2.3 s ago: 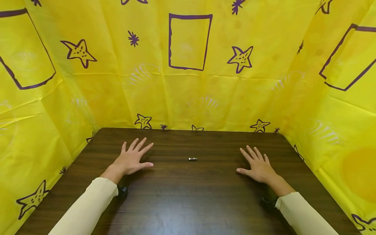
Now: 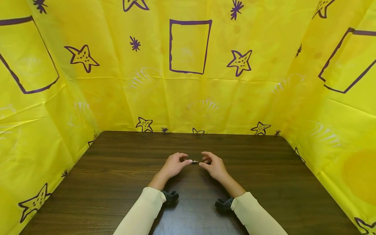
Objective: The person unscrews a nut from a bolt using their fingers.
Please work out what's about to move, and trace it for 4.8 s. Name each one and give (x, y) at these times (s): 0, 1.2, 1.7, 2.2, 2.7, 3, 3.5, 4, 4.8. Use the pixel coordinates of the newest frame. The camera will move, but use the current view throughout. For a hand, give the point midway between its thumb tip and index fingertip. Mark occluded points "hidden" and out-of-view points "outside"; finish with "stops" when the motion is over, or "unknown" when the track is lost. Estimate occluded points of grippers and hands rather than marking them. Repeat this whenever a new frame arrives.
small metal bolt: (194, 162) (193, 162) (194, 159) (194, 155) stops
small metal nut: (196, 162) (195, 162) (196, 159) (196, 156) stops

